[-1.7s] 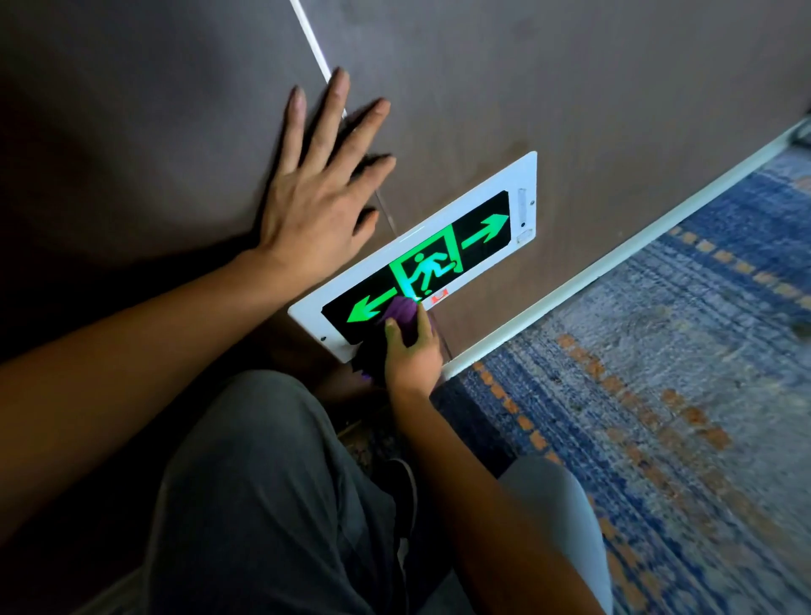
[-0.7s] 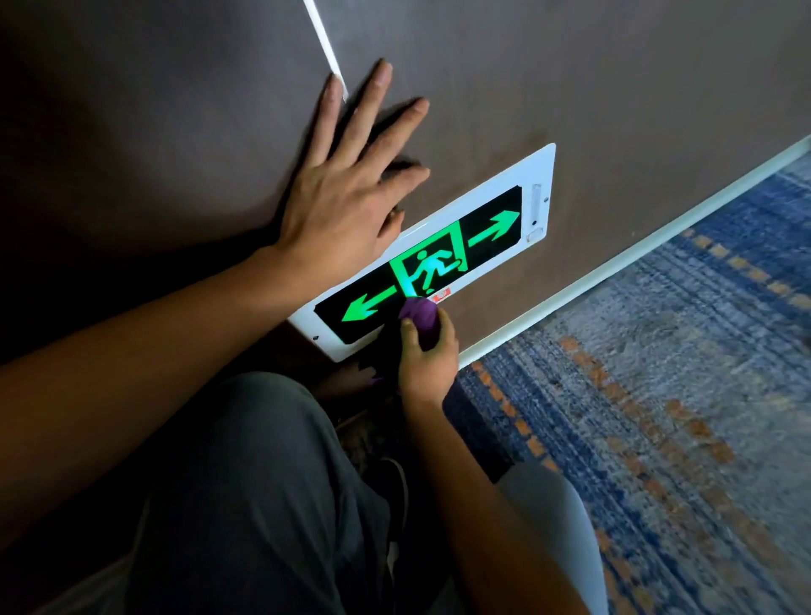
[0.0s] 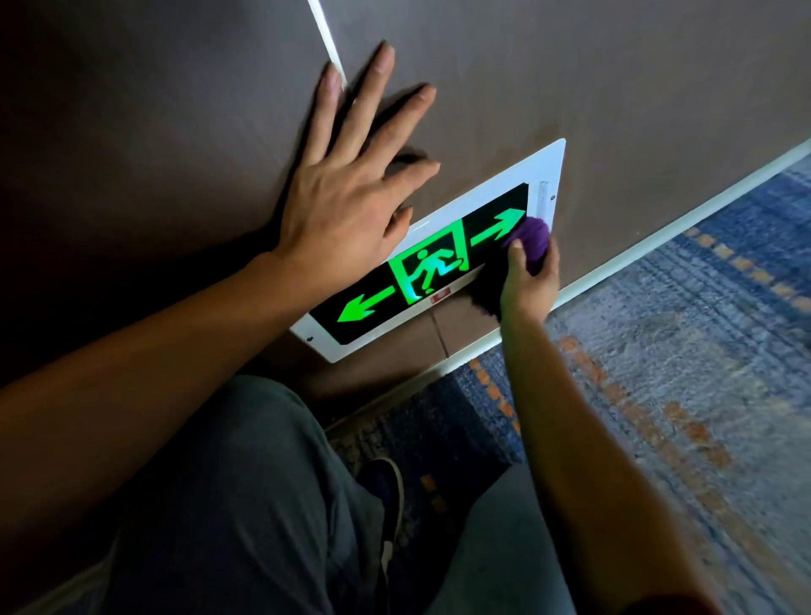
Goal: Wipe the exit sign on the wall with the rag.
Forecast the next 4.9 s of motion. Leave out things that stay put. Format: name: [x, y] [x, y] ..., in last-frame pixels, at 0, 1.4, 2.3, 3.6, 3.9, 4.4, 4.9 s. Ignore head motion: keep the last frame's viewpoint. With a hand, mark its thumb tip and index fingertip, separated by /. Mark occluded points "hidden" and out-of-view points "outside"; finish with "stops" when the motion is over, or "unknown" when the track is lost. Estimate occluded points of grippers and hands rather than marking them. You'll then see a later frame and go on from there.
purple rag: [520, 251] [545, 213] [399, 314] [362, 351] [353, 312] [369, 348] [564, 207]
left hand: [401, 192]/[422, 156] [387, 202]/[405, 166] [364, 209]/[388, 117] [340, 193]/[359, 122] [336, 191]/[356, 130] [339, 187]/[360, 133] [352, 177]/[368, 133]
right hand: [512, 245]/[538, 234] [533, 214]/[568, 191] [388, 326]/[422, 289] [331, 348]/[361, 323] [333, 322]/[370, 297] [342, 359]/[353, 331] [550, 205]/[571, 200]

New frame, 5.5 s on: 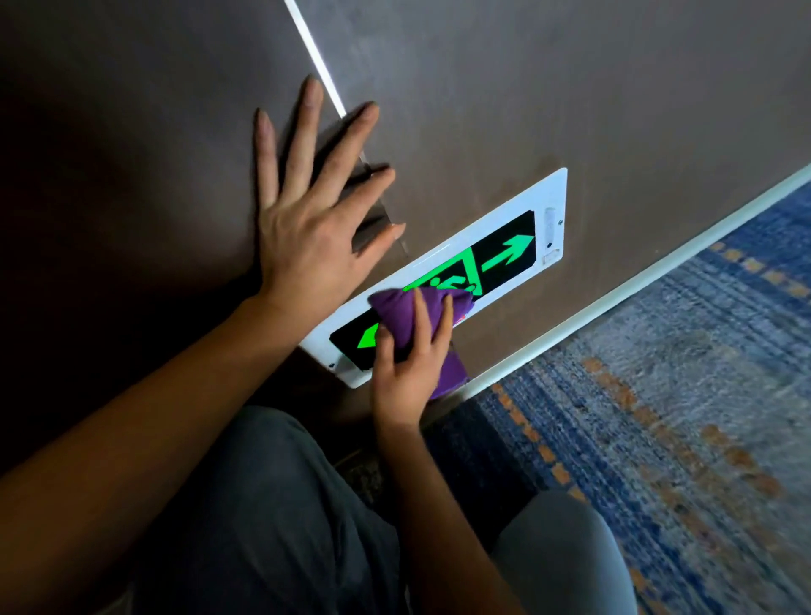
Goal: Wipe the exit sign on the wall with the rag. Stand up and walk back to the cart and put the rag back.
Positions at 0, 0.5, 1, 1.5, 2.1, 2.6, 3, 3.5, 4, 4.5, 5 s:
purple rag: [418, 325] [376, 369] [478, 312] [452, 278] [473, 352] [541, 488] hidden hidden hidden hidden hidden
left hand: [391, 209]/[374, 167] [397, 225]/[384, 168] [451, 271]/[427, 216] [453, 224]/[471, 238] [476, 311]/[482, 312] [515, 418]/[538, 421] unknown
right hand: [385, 330]/[414, 293] [339, 379]/[366, 335] [469, 315]/[501, 285] [447, 258]/[481, 203] [438, 359]/[521, 304] [623, 523]/[720, 473] unknown

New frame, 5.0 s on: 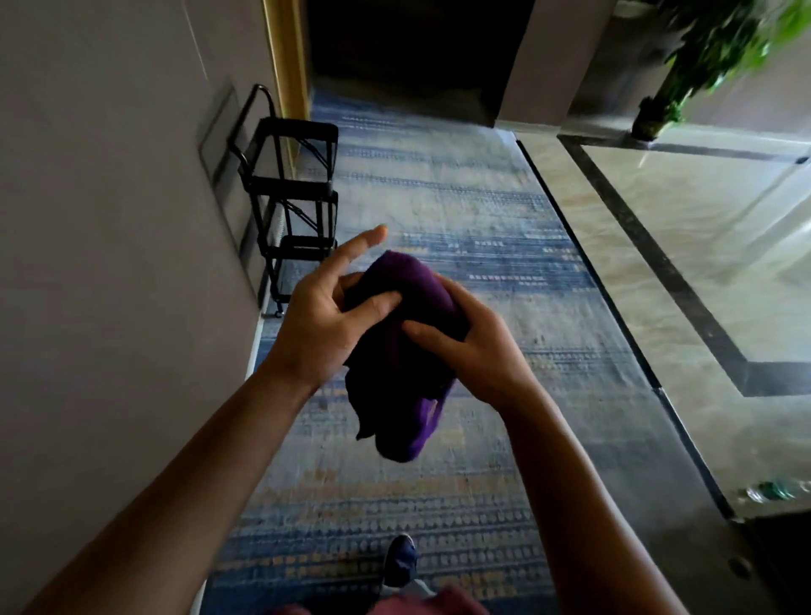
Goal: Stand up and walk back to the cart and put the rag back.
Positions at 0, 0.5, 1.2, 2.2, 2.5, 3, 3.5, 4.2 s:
purple rag: [402, 349] [496, 236] [437, 154] [365, 103] [341, 102] [304, 117] [302, 146] [306, 150]
left hand: [393, 292]/[384, 229] [424, 258]/[400, 264] [425, 130]/[406, 127] [345, 99]/[352, 79] [331, 90]/[321, 90] [297, 122]/[282, 118] [297, 148]/[282, 148] [303, 156]/[288, 158]
right hand: [407, 326]/[422, 273] [518, 205]/[514, 201] [456, 155]/[473, 148] [370, 92]/[366, 78] [346, 103]/[336, 90] [309, 111]/[295, 96] [308, 140]/[292, 140] [311, 137]/[296, 138]

